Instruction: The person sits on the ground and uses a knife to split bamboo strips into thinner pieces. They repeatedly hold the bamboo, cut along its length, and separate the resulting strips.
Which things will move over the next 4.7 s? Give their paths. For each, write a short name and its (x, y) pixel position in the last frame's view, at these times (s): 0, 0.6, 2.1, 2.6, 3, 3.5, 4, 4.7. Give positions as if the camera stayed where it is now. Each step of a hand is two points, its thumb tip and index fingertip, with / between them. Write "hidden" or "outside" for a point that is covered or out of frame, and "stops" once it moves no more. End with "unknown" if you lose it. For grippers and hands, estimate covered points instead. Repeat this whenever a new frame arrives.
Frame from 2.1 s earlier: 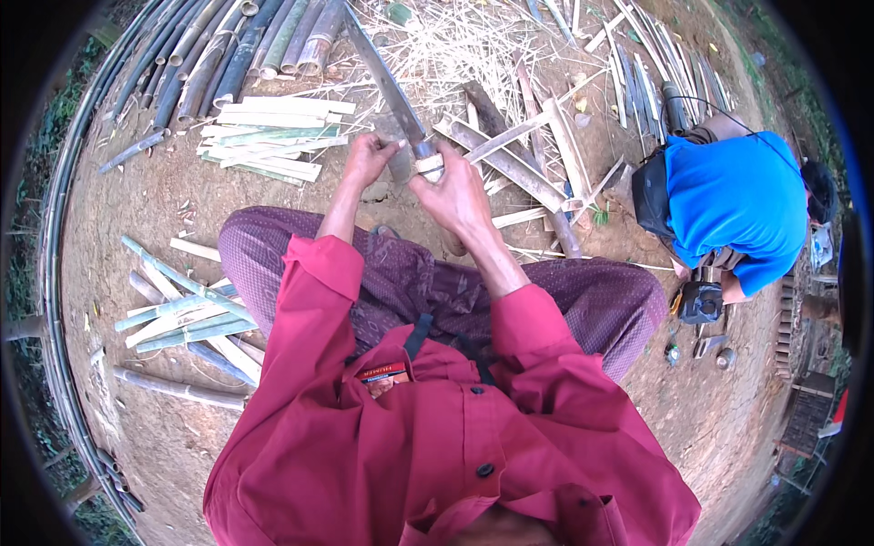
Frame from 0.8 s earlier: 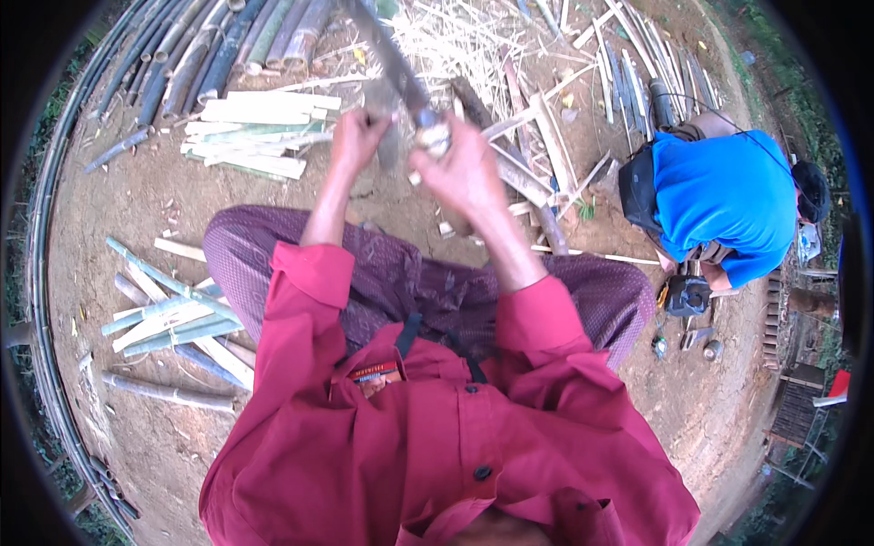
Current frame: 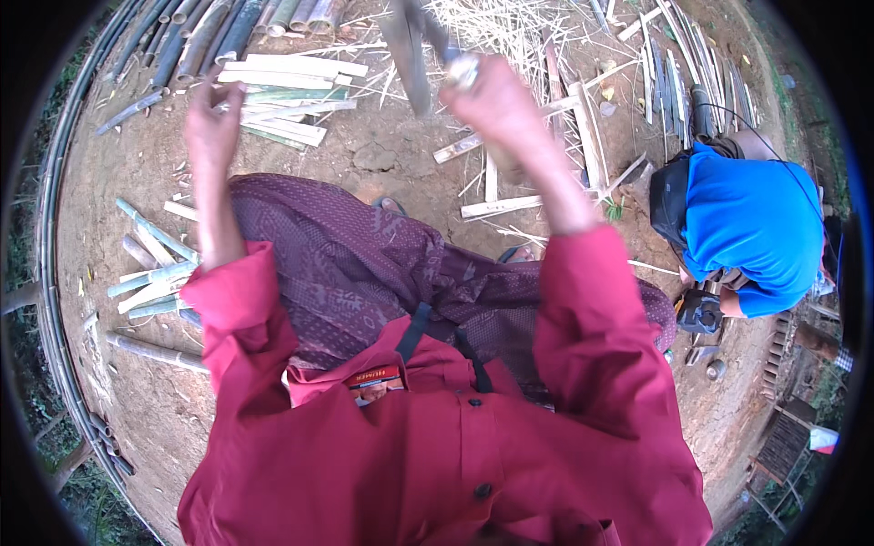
large knife with wooden handle: (440, 44) (439, 80) (440, 76) (433, 92) (422, 122) (422, 131) (420, 137) (441, 138)
grey-green bamboo strip: (408, 61) (418, 80) (430, 51) (427, 63) (392, 71) (422, 77) (423, 56) (387, 95)
pale split bamboo slat: hidden hidden (456, 27) (447, 35) (410, 63) hidden hidden (508, 86)
left hand: (254, 80)/(234, 65) (279, 64)/(249, 51) (283, 57)/(257, 48) (284, 51)/(258, 43) (314, 34)/(277, 29) (314, 42)/(274, 32) (404, 17)/(408, 30) (356, 49)/(371, 47)
right hand: (450, 100)/(461, 82) (436, 120)/(451, 101) (447, 109)/(466, 115) (437, 110)/(464, 118) (418, 150)/(435, 152) (421, 155)/(436, 155) (420, 166)/(433, 159) (440, 177)/(451, 171)

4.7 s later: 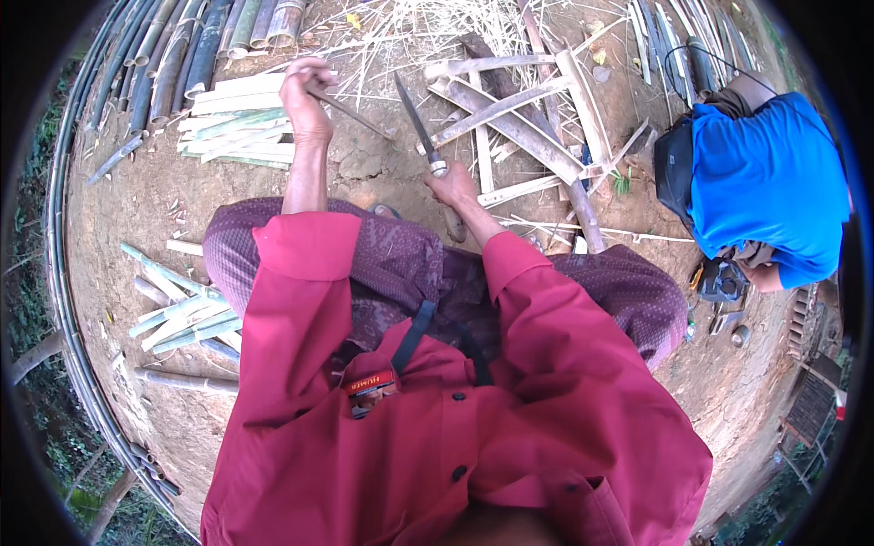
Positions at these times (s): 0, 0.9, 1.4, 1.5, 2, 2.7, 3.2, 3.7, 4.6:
large knife with wooden handle: (423, 136) (392, 172) (359, 173) (396, 174) (413, 164) (407, 171) (434, 169) (343, 177) (374, 174)
grey-green bamboo strip: (348, 112) (340, 159) (340, 157) (338, 163) (337, 162) (329, 159) (326, 161) (329, 170) (321, 181)
left hand: (305, 72)/(320, 65) (279, 153)/(288, 144) (270, 156)/(277, 152) (267, 164)/(278, 161) (267, 177)/(274, 148) (236, 182)/(249, 169) (226, 179)/(239, 163) (282, 182)/(285, 192) (271, 199)/(282, 204)
right hand: (429, 178)/(440, 168) (415, 210)/(420, 192) (400, 209)/(399, 185) (418, 207)/(422, 189) (437, 195)/(435, 181) (434, 201)/(433, 186) (460, 196)/(466, 186) (382, 213)/(378, 191) (412, 207)/(416, 192)

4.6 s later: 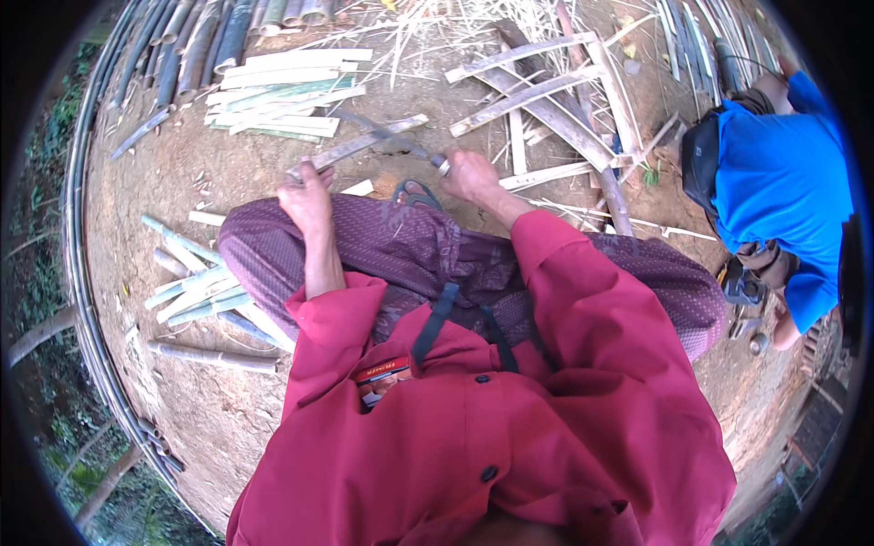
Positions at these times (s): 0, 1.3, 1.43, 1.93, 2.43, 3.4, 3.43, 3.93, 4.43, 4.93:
large knife with wooden handle: (410, 146) (457, 130) (438, 90) (529, 29) (473, 18) (374, 100) (369, 104) (344, 124) (379, 142) (411, 135)
grey-green bamboo strip: (358, 145) (298, 102) (335, 56) (472, 57) (409, 28) (358, 114) (356, 114) (380, 125) (361, 124) (355, 123)
left hand: (305, 160)/(316, 166) (214, 184)/(228, 176) (243, 181)/(261, 167) (337, 164)/(350, 166) outside (331, 113)/(323, 104) (330, 114)/(324, 105) (330, 123)/(330, 120) (306, 129)/(305, 126) (290, 129)/(292, 128)
right hand: (447, 181)/(452, 166) (455, 151)/(458, 158) (433, 121)/(426, 119) (466, 58)/(477, 53) (433, 94)/(453, 76) (392, 161)/(408, 147) (391, 162)/(407, 147) (381, 182)/(390, 162) (414, 186)/(416, 170) (435, 180)/(440, 167)

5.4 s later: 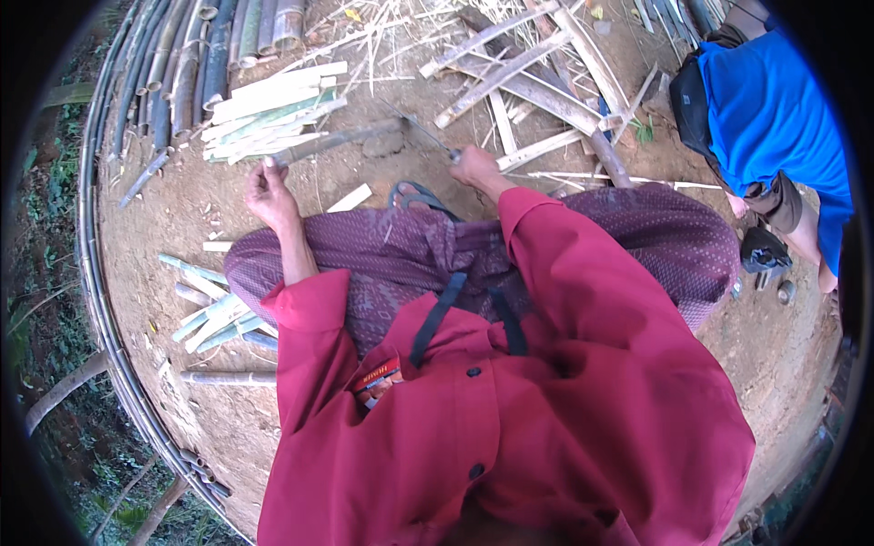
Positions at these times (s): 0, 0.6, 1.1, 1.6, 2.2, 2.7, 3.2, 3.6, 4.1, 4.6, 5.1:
large knife with wooden handle: (433, 139) (445, 134) (435, 110) (397, 59) (397, 100) (393, 86) (541, 5) outside (707, 43) (731, 49) (728, 38)
grey-green bamboo strip: (332, 141) (336, 138) (316, 136) (334, 128) (359, 148) (354, 176) (367, 197) (187, 123) (264, 124) (281, 128) (281, 128)
brownish bamboo strip: (500, 76) (500, 76) (500, 76) (500, 76) (500, 76) (500, 76) (500, 76) (500, 76) (500, 76) (500, 76) (516, 50)
left hand: (269, 163)/(273, 162) (278, 158)/(280, 155) (294, 136)/(291, 132) (282, 101)/(288, 97) (289, 86)/(302, 78) (353, 137)/(371, 146) (358, 155)/(386, 155) (194, 89)/(189, 81) (246, 126)/(240, 109) (449, 133)/(445, 108) (435, 122)/(434, 108)
right hand: (452, 171)/(458, 162) (463, 162)/(476, 162) (448, 145)/(458, 145) (419, 135)/(441, 109) (435, 194)/(444, 165) (477, 100)/(474, 81) (552, 31)/(552, 14) (635, 46)/(638, 35) (688, 78)/(688, 85) (704, 82)/(703, 83) (702, 83)/(702, 91)

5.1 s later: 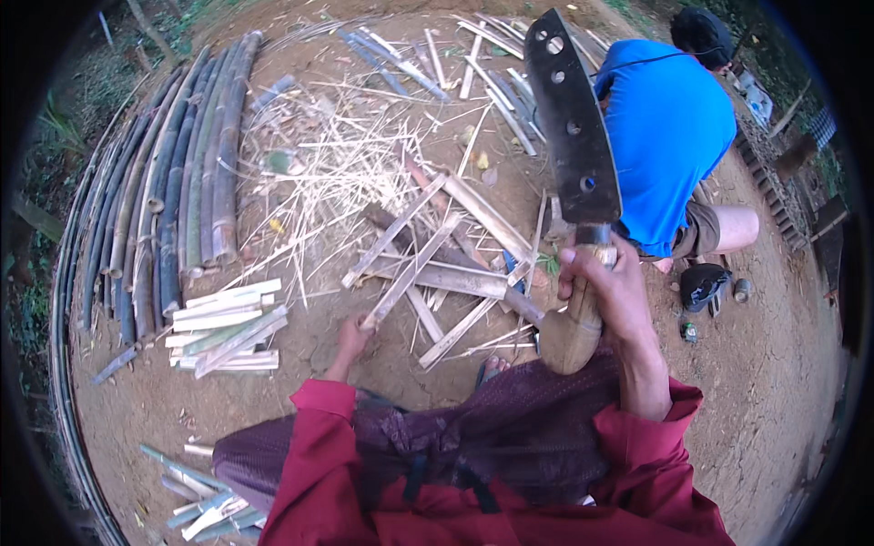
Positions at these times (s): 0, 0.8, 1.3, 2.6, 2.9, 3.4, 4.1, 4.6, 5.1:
large knife with wooden handle: (584, 177) (346, 325) (315, 356) (310, 348) (299, 350) (319, 365) (345, 355) (367, 353) (378, 343)
brownish bamboo strip: (411, 270) (328, 356) (327, 367) (322, 363) (301, 360) (283, 368) (308, 373) stops
left hand: (371, 316)/(367, 303) (307, 346)/(295, 331) (307, 359)/(299, 352) (304, 359)/(298, 350) (284, 359)/(278, 350) (272, 370)/(262, 359) (270, 377)/(265, 368) (258, 383)/(254, 377) (255, 380)/(253, 374)
right hand: (567, 249)/(571, 250) (381, 387)/(386, 373) (348, 400)/(363, 386) (353, 391)/(360, 373) (344, 384)/(350, 366) (351, 399)/(349, 391) (375, 378)/(383, 365) (405, 376)/(410, 365) (423, 357)/(426, 347)

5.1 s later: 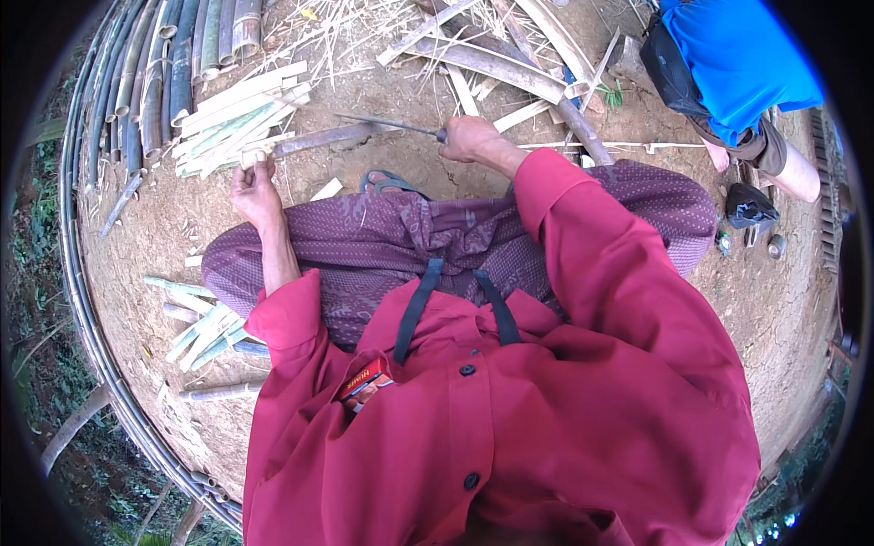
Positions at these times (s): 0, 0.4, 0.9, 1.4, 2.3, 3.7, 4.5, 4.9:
large knife with wooden handle: (407, 127) (429, 133) (357, 86) (296, 156) (297, 135) (370, 144) (428, 126) (441, 120)
brownish bamboo strip: (321, 138) (328, 139) (320, 133) (327, 134) (338, 126) (335, 145) stops
left hand: (260, 158)/(258, 154) (256, 161)/(254, 157) (259, 136)/(259, 132) (274, 146)/(279, 140) (286, 145)/(293, 143) (271, 168)/(279, 167) (269, 181)/(278, 178) (263, 185)/(267, 179)
right hand: (456, 148)/(461, 141) (459, 151)/(464, 143) (393, 133)/(400, 116) (348, 204)/(355, 180) (349, 194)/(357, 172) (395, 177)/(410, 169) (462, 149)/(468, 142) (474, 138)/(482, 136)

